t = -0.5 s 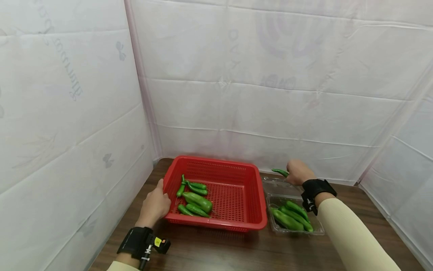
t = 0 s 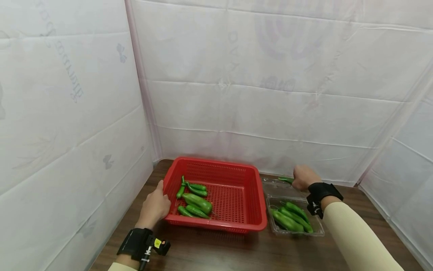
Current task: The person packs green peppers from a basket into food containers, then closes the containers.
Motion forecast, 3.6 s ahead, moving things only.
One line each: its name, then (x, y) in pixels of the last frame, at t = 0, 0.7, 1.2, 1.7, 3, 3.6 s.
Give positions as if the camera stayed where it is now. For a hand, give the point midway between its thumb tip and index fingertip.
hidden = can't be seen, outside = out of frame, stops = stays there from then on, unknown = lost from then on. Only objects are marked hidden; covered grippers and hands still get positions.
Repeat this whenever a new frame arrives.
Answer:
small curved green pepper: (287, 180) (295, 199) (297, 201) (300, 204) hidden hidden
right hand: (294, 182) (300, 203) unknown

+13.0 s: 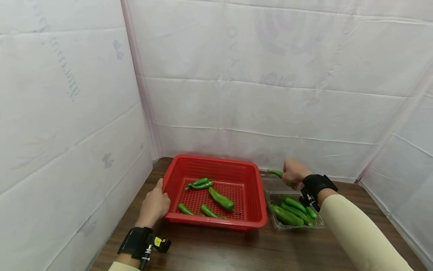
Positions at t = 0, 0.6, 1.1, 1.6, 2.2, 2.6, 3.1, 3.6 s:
slender green pepper: hidden (288, 183) (298, 194) (306, 203) hidden hidden hidden hidden

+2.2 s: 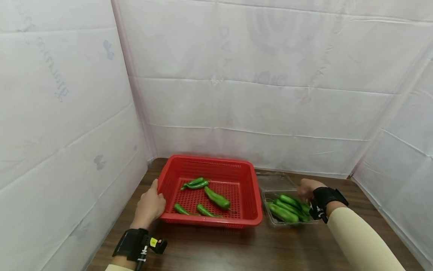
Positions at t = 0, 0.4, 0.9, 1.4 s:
right hand: (298, 201) (299, 203) (293, 193) (263, 170)

